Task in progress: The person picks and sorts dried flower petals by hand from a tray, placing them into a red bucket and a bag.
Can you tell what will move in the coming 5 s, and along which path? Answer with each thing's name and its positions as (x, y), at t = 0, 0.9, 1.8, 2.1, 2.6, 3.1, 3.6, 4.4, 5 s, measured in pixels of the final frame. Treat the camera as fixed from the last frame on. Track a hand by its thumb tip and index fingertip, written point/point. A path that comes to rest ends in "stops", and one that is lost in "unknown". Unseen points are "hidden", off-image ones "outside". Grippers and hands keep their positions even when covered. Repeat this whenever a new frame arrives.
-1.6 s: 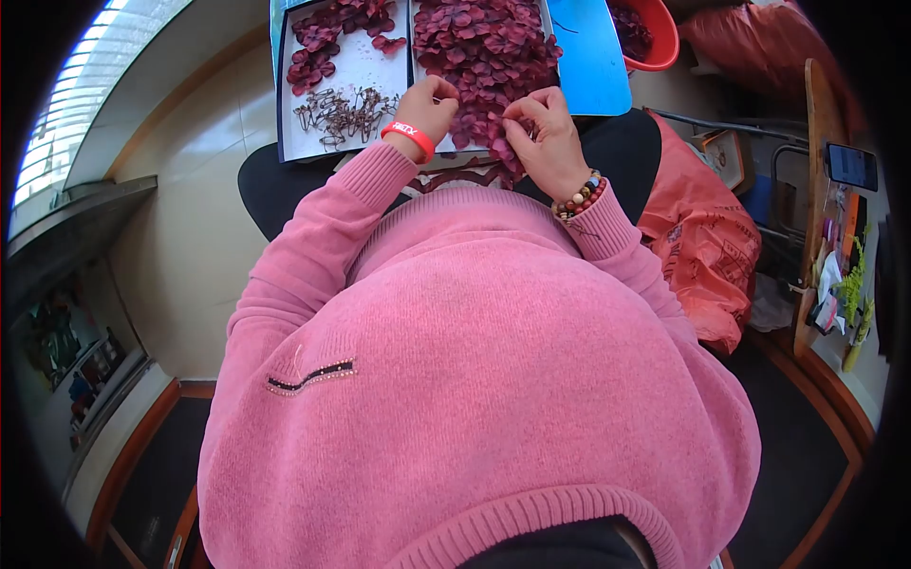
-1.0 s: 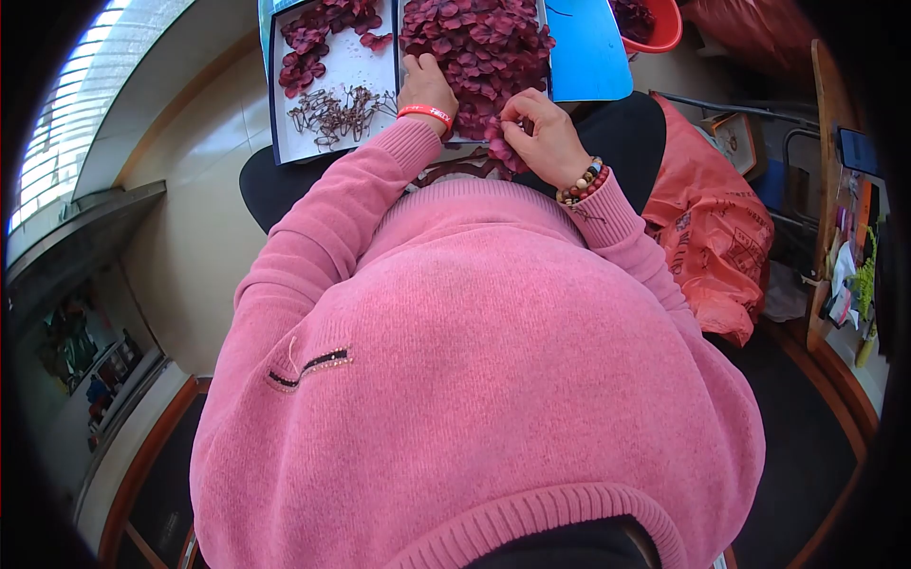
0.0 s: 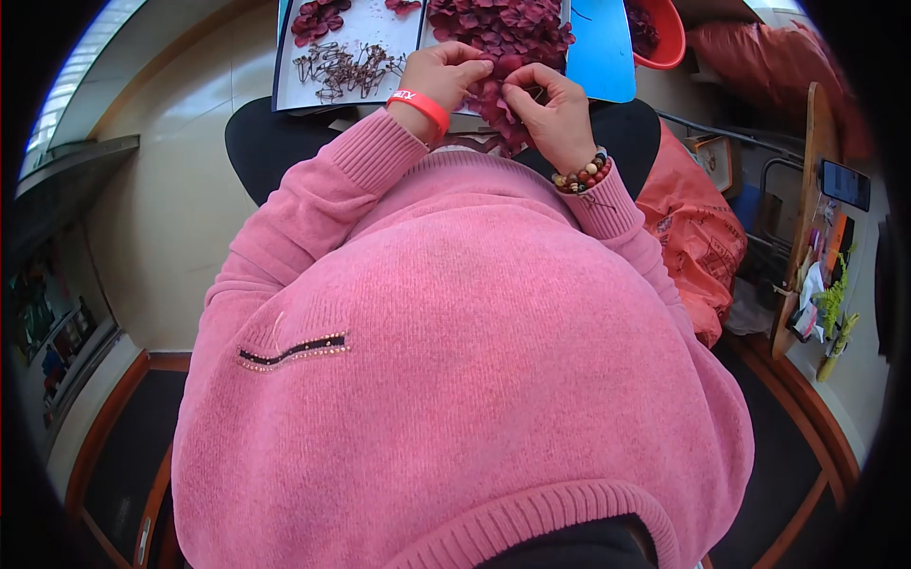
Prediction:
burgundy flower cluster on a stem: (505, 117) (504, 120) (525, 97) (523, 97) (526, 101) (526, 102) (520, 112) (519, 101) (493, 74)
burgundy petal piece: (501, 65) (509, 63) (522, 51) (518, 57) (529, 61) (531, 68) hidden hidden hidden
left hand: (492, 64)/(490, 60) (501, 79)/(504, 70) (504, 92)/(526, 77) (494, 86)/(514, 70) (489, 94)/(522, 74) (486, 91)/(519, 72) (492, 97)/(515, 78) (476, 72)/(477, 58) (486, 73)/(484, 53)
right hand: (508, 90)/(508, 89) (515, 85)/(518, 78) (532, 77)/(521, 55) (529, 71)/(516, 60) (535, 69)/(518, 72) (534, 72)/(521, 71) (524, 72)/(524, 64) (535, 82)/(514, 74) (542, 69)/(518, 66)

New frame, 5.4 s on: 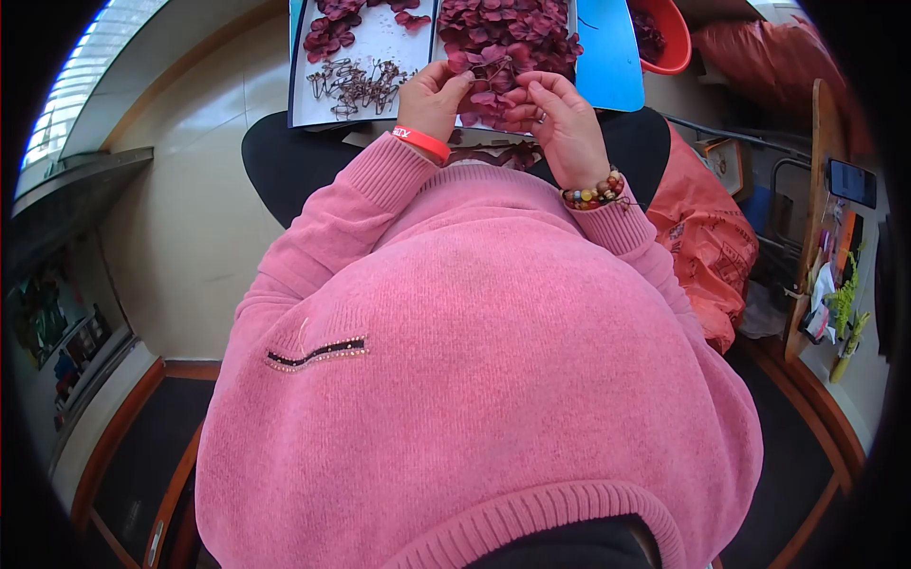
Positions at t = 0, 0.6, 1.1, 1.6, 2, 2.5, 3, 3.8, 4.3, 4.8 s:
burgundy flower cluster on a stem: (490, 83) (487, 93) (496, 95) (507, 87) (500, 95) (507, 104) (519, 105) (529, 139) (543, 129) (577, 134)
left hand: (469, 75)/(474, 66) (473, 79)/(477, 72) (485, 85)/(486, 82) (478, 82)/(485, 85) (479, 85)/(487, 86) (486, 84)/(489, 74) (510, 97)/(513, 89) (509, 103)/(512, 107) (516, 99)/(520, 100) (463, 86)/(462, 85)
right hand: (536, 85)/(523, 80) (498, 101)/(499, 77) (520, 96)/(517, 89) (553, 79)/(550, 61) (528, 98)/(521, 76) (527, 93)/(524, 84) (539, 82)/(543, 68) (526, 107)/(517, 109) (563, 101)/(539, 92) (578, 100)/(571, 95)

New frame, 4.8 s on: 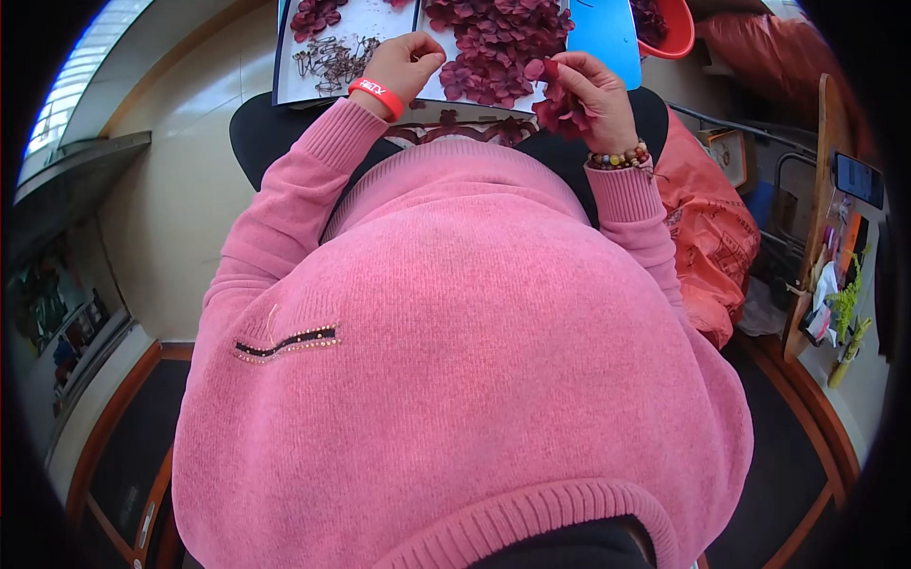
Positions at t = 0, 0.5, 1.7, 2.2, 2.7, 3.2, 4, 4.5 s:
burgundy flower cluster on a stem: (559, 102) (559, 106) (502, 103) (498, 104) stops
burgundy petal piece: hidden hidden (479, 47) (484, 50) (494, 57) (489, 58) (489, 50) (498, 65)
left hand: (442, 57)/(442, 57) (453, 77)/(453, 62) (474, 55)/(475, 53) (476, 59)/(478, 56) (475, 63)/(480, 54) (472, 60)/(477, 51) (474, 68)/(477, 55) (482, 75)/(487, 62)
right hand: (560, 67)/(553, 63) (563, 75)/(558, 76) (492, 64)/(493, 66) (493, 64)/(496, 62) (497, 63)/(503, 59) (495, 67)/(496, 56) (491, 78)/(493, 70) (503, 76)/(505, 62)

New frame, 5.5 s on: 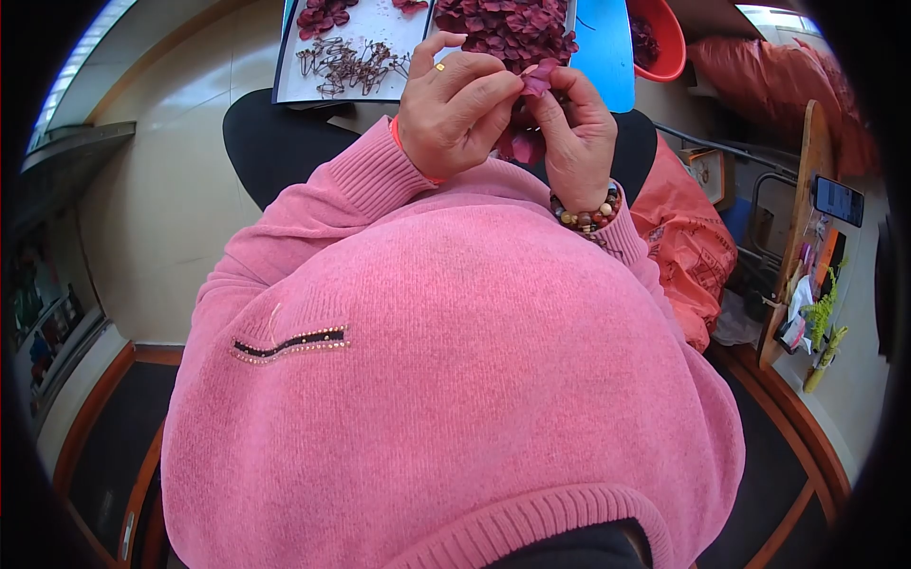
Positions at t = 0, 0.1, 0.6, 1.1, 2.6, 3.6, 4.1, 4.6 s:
burgundy flower cluster on a stem: (525, 119) (524, 118) (513, 120) (511, 124) (512, 129) (525, 124) (524, 108) (542, 100)
left hand: (502, 92)/(521, 81) (504, 90)/(518, 78) (500, 80)/(504, 68) (495, 74)/(497, 69) (503, 91)/(508, 86) (502, 103)/(521, 89) (485, 91)/(495, 74) (478, 71)/(490, 62)
right hand: (538, 88)/(536, 78) (538, 90)/(534, 78) (527, 89)/(523, 80) (519, 101)/(519, 94) (519, 99)/(522, 91) (536, 88)/(531, 79) (540, 80)/(517, 69) (566, 70)/(541, 62)

